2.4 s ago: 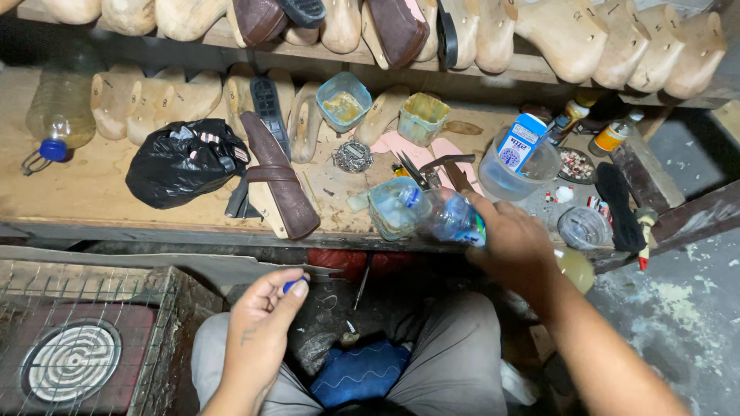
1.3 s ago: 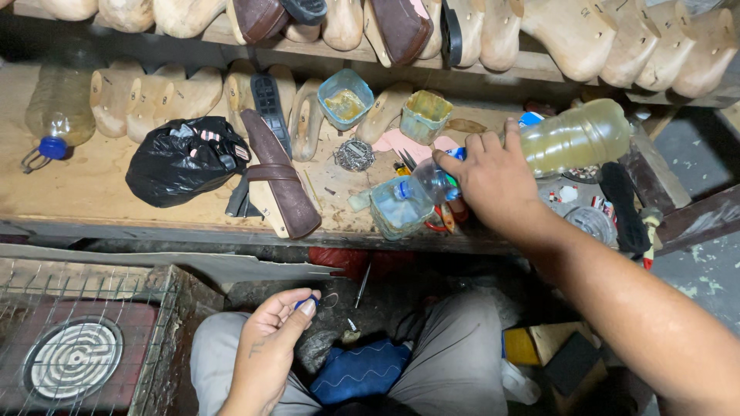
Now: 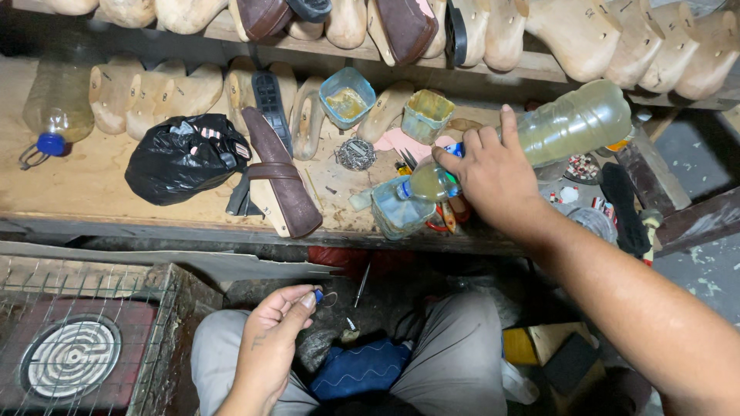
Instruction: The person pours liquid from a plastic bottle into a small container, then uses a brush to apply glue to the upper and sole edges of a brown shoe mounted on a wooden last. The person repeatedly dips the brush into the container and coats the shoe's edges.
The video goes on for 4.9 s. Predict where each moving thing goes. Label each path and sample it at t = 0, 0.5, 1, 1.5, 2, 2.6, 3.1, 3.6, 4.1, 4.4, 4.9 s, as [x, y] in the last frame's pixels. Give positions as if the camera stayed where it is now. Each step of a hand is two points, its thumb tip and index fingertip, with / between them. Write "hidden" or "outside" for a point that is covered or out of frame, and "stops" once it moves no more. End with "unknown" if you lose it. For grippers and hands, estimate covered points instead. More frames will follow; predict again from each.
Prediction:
clear plastic bottle with blue label and yellowish liquid: [526, 142] [523, 140] [516, 188] [498, 209] [510, 210] [489, 256] [485, 280] [610, 385] outside outside outside
blue bottle cap: [317, 296] [319, 291] [343, 234] [407, 174] [410, 175] [454, 184] [474, 206] [656, 359] outside outside outside
left hand: [310, 298]/[318, 291] [311, 295]/[318, 287] [344, 244]/[344, 225] [403, 184]/[409, 168] [409, 185]/[415, 164] [446, 191]/[450, 179] [463, 221]/[473, 196] [394, 238]/[390, 210] [412, 283]/[410, 273] [482, 313]/[480, 296] [453, 291]/[451, 281]
right hand: [463, 166]/[439, 150] [458, 170]/[438, 149] [477, 196]/[454, 160] [478, 230]/[473, 173] [496, 230]/[509, 169] [469, 277]/[483, 215] [473, 294]/[483, 226] [599, 397]/[652, 373] outside outside outside

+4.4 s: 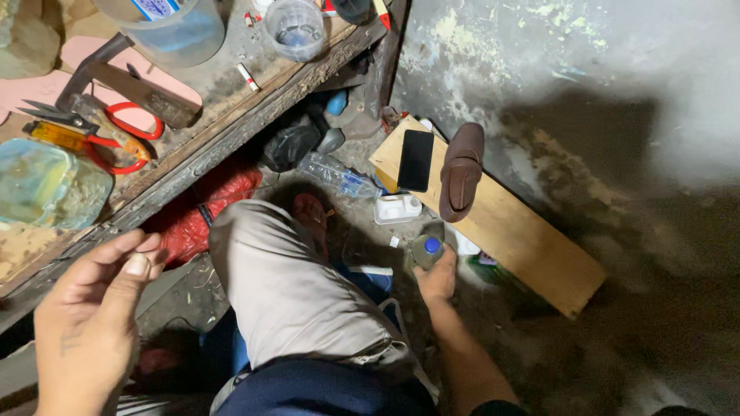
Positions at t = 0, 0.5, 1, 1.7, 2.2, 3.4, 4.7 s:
clear plastic bottle with blue label and yellowish liquid: [429, 247] [431, 270] hidden hidden hidden hidden hidden
blue bottle cap: [432, 246] [443, 269] hidden hidden hidden hidden hidden
brown loafer on wooden last: outside outside outside outside outside [126, 392] [103, 395]
glue brush with orange-tipped handle: [112, 132] [112, 132] [112, 132] [111, 131] [121, 95] [109, 98] [61, 138]
left hand: [140, 263]/[138, 240] [81, 272]/[85, 256] outside outside outside outside outside
right hand: [413, 261]/[448, 235] [407, 266]/[461, 257] [343, 229]/[349, 219] [42, 184]/[53, 164] [32, 142]/[50, 134] outside outside

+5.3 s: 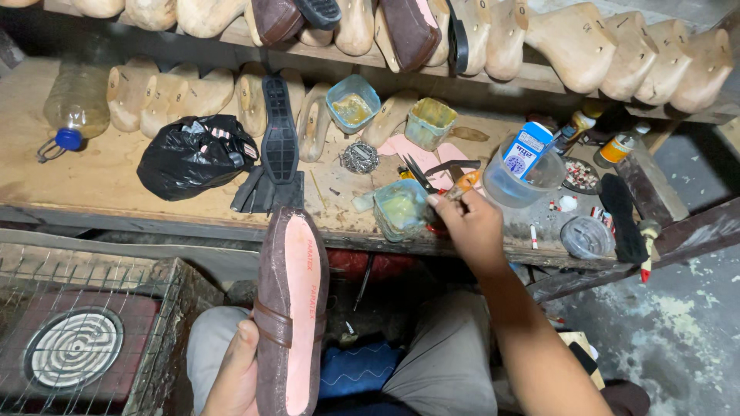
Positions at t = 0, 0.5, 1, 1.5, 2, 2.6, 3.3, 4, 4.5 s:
brown loafer on wooden last: [291, 314] [301, 315] [329, 319] [307, 318] [281, 314] [300, 319] stops
glue brush with orange-tipped handle: [454, 192] [469, 214] [443, 250] [459, 240] [401, 241] [413, 260] [413, 282] [409, 268] [406, 280]
left hand: [244, 320]/[286, 298] [259, 323]/[294, 283] [297, 340]/[318, 285] [282, 340]/[291, 281] [272, 346]/[253, 277] [265, 345]/[286, 287] [277, 351]/[287, 287] [284, 345]/[284, 284] [284, 346]/[282, 284]
right hand: [439, 196]/[449, 202] [459, 204]/[452, 210] [407, 259]/[409, 233] [420, 249]/[421, 229] [383, 245]/[378, 235] [378, 272]/[383, 248] [376, 286]/[375, 264] [373, 273]/[376, 248] [369, 284]/[372, 259]

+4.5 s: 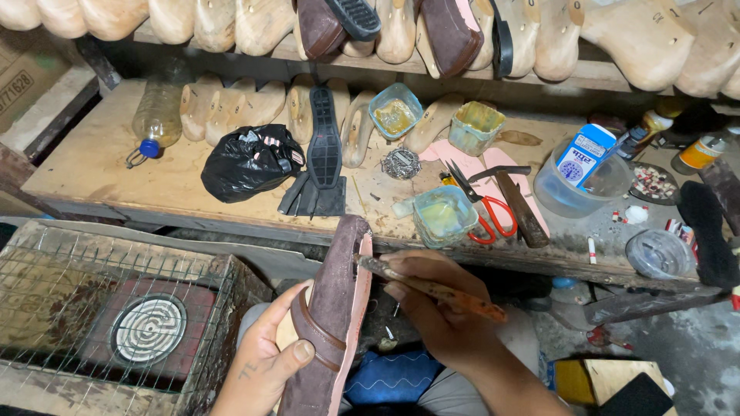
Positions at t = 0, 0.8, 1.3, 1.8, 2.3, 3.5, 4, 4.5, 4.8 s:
glue brush with orange-tipped handle: [432, 289] [423, 297] [418, 301] [412, 310] [406, 313] [415, 309] [412, 315] [406, 320] [405, 324]
right hand: [396, 291]/[399, 266] [388, 294]/[394, 271] [382, 300]/[389, 275] [377, 306]/[380, 280] [371, 299]/[381, 278] [378, 303]/[385, 277] [376, 309]/[381, 282] [372, 312]/[376, 288] [369, 315]/[372, 292]

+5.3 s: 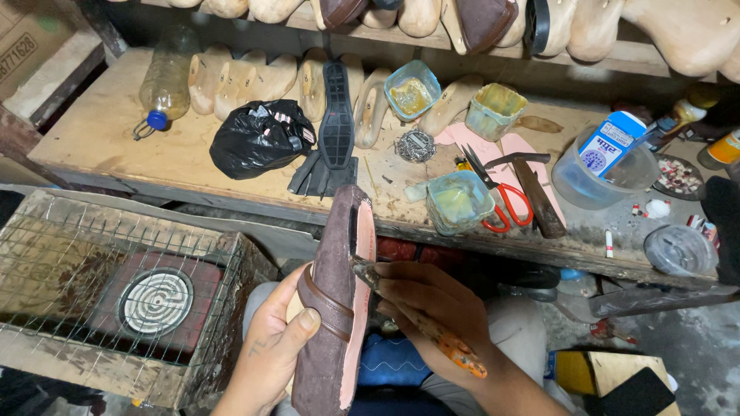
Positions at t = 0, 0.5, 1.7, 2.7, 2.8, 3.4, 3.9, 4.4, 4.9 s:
brown loafer on wooden last: [334, 300] [332, 299] [332, 297] [323, 273] [322, 274] [308, 294] [296, 300] [292, 300] [298, 295]
glue brush with orange-tipped handle: [421, 321] [419, 330] [428, 322] [469, 174] [476, 172] [409, 232] [383, 272] [380, 279] [382, 288]
left hand: [317, 311]/[325, 265] [309, 304]/[324, 261] [309, 302]/[325, 260] [293, 274]/[317, 244] [290, 274]/[315, 245] [268, 293]/[304, 256] [262, 306]/[291, 257] [260, 309]/[290, 253] [267, 300]/[291, 253]
right hand: [380, 308]/[384, 285] [385, 320]/[385, 299] [402, 313]/[399, 298] [457, 179]/[469, 175] [460, 182]/[469, 180] [380, 251]/[380, 226] [350, 284]/[347, 262] [346, 285]/[339, 263] [348, 297]/[341, 274]

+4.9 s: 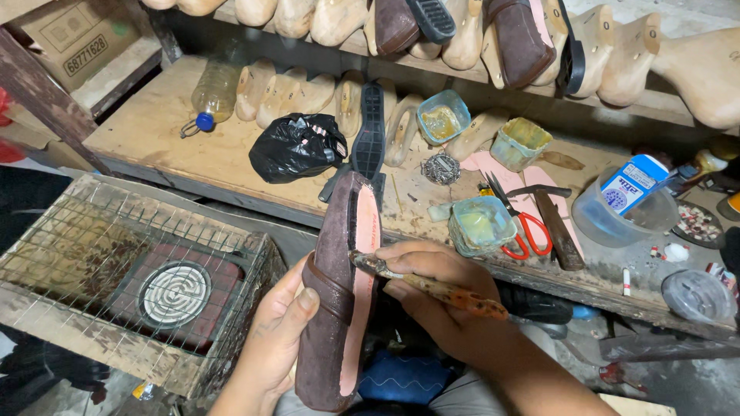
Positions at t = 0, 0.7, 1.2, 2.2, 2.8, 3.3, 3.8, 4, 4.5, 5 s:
brown loafer on wooden last: [339, 290] [341, 285] [341, 285] [339, 281] [345, 288] [338, 283] [367, 219] [376, 209] [399, 224] [404, 217]
glue brush with orange-tipped handle: [429, 285] [428, 295] [432, 292] [429, 302] [421, 257] [507, 186] [497, 194] [511, 197] [545, 223] [514, 178]
left hand: [314, 290]/[333, 251] [313, 284]/[334, 249] [316, 286]/[336, 249] [312, 282]/[334, 246] [318, 296]/[343, 247] [304, 288]/[335, 251] [335, 225]/[368, 206] [343, 205]/[380, 197] [363, 208]/[402, 207] [379, 200]/[404, 197]
right hand: [397, 291]/[393, 269] [397, 300]/[397, 277] [399, 295]/[401, 270] [394, 307]/[392, 287] [400, 271]/[394, 275] [487, 192]/[498, 189] [477, 209]/[489, 199] [493, 205]/[503, 197] [526, 225]/[518, 228] [493, 190]/[481, 179]

